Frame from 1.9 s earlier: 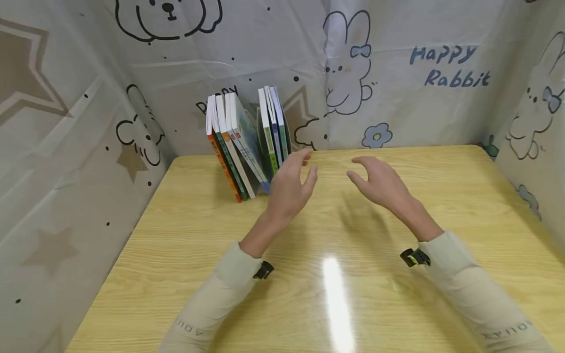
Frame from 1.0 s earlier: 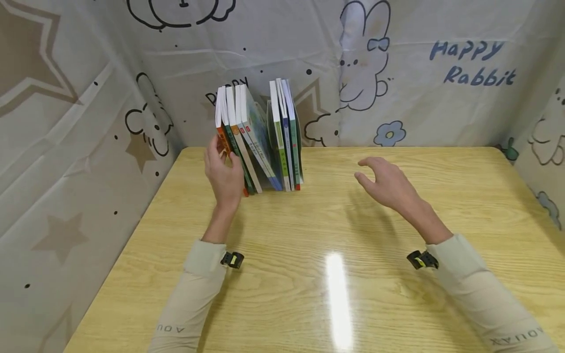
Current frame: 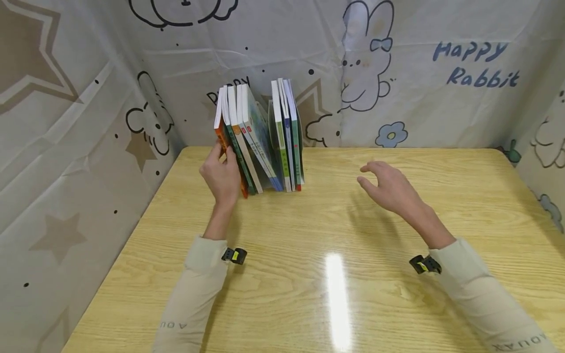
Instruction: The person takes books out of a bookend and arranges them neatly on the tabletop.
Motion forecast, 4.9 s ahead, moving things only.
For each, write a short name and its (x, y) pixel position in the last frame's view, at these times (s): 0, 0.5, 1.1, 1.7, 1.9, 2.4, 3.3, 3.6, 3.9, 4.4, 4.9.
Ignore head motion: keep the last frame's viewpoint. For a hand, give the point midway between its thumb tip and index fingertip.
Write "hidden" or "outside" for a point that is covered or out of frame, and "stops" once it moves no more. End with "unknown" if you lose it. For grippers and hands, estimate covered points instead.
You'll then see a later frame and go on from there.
orange workbook: (226, 145) (226, 153) (221, 159) (228, 170) (253, 178) (309, 185) (332, 183) (336, 181) (346, 175) (347, 176) (345, 180)
left hand: (225, 145) (219, 148) (201, 148) (193, 155) (212, 158) (268, 163) (282, 156) (291, 163) (303, 177) (304, 188) (309, 184)
right hand: (351, 175) (349, 175) (342, 173) (341, 166) (338, 166) (330, 170) (355, 171) (360, 170) (368, 164) (366, 163) (361, 166)

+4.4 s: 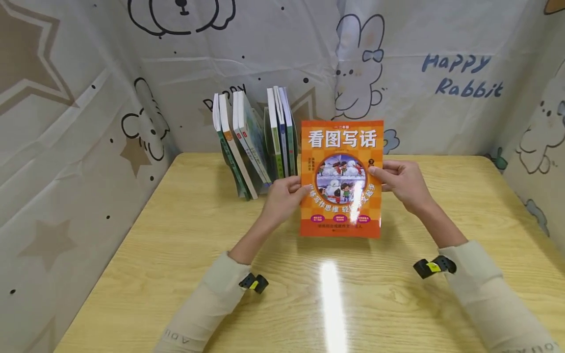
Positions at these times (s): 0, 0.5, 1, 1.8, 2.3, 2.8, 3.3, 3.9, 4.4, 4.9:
orange workbook: (341, 179) (339, 184) (338, 184) (336, 186) (339, 188) stops
right hand: (360, 168) (355, 171) (352, 176) (349, 178) (354, 180) (354, 185) (355, 186) (357, 184) (354, 185) (353, 175)

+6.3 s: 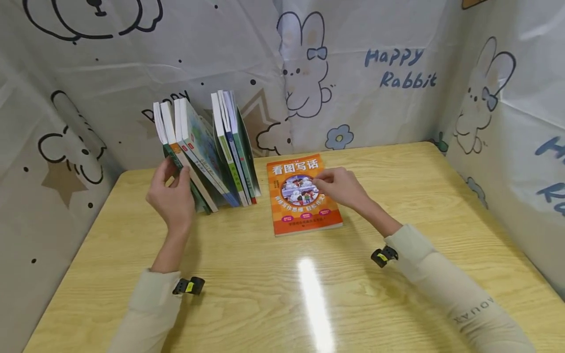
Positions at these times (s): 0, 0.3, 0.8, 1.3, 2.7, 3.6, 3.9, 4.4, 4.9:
teal green workbook: (179, 166) (179, 166) (177, 169) (171, 168) (236, 176) (280, 172) (283, 172) (305, 168) (325, 170)
left hand: (179, 161) (177, 160) (169, 161) (154, 158) (185, 159) (226, 150) (231, 153) (261, 171) (286, 173)
right hand: (306, 183) (305, 182) (302, 183) (300, 178) (288, 170) (307, 174) (311, 170) (328, 165) (346, 163)

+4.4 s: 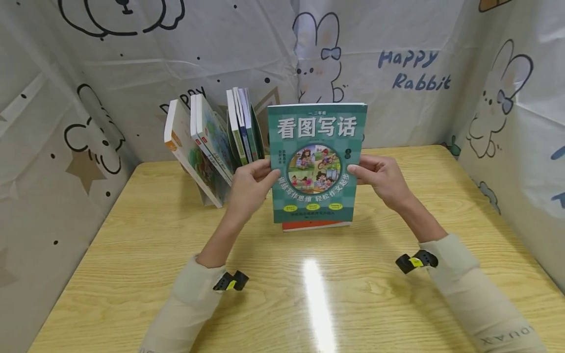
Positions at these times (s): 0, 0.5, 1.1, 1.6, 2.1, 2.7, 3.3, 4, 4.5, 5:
teal green workbook: (315, 166) (335, 169) (349, 172) (361, 175) (370, 176) (375, 179) (374, 182) (372, 184) (371, 187) (370, 188)
left hand: (273, 167) (297, 169) (312, 170) (324, 175) (333, 178) (339, 179) (338, 185) stops
right hand: (339, 163) (356, 162) (368, 163) (380, 164) (388, 166) (392, 169) (391, 171) (388, 175) (385, 178) (385, 182)

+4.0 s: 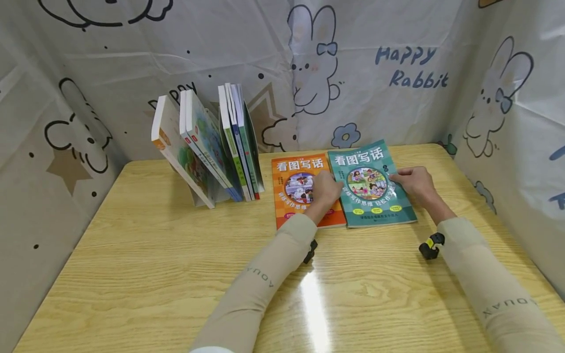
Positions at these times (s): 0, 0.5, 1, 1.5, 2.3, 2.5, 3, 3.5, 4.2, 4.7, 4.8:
left hand: (331, 185) (329, 185) (330, 186) (330, 182) (248, 150) (194, 139) (168, 147) (185, 156) (178, 163) (168, 167) (166, 165)

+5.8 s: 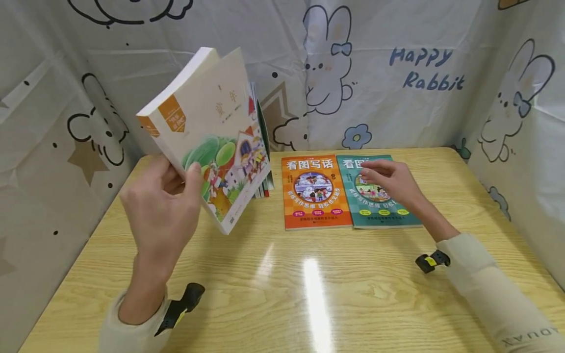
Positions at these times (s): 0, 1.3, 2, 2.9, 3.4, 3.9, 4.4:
white illustrated storybook: (215, 140) (331, 180) (351, 175) (389, 177) (407, 182) (420, 180) (430, 180)
left hand: (192, 158) (294, 179) (307, 171) (346, 188) (367, 190) (380, 189) (390, 191)
right hand: (353, 169) (350, 170) (374, 168) (409, 168) (424, 169) (434, 167) (445, 168)

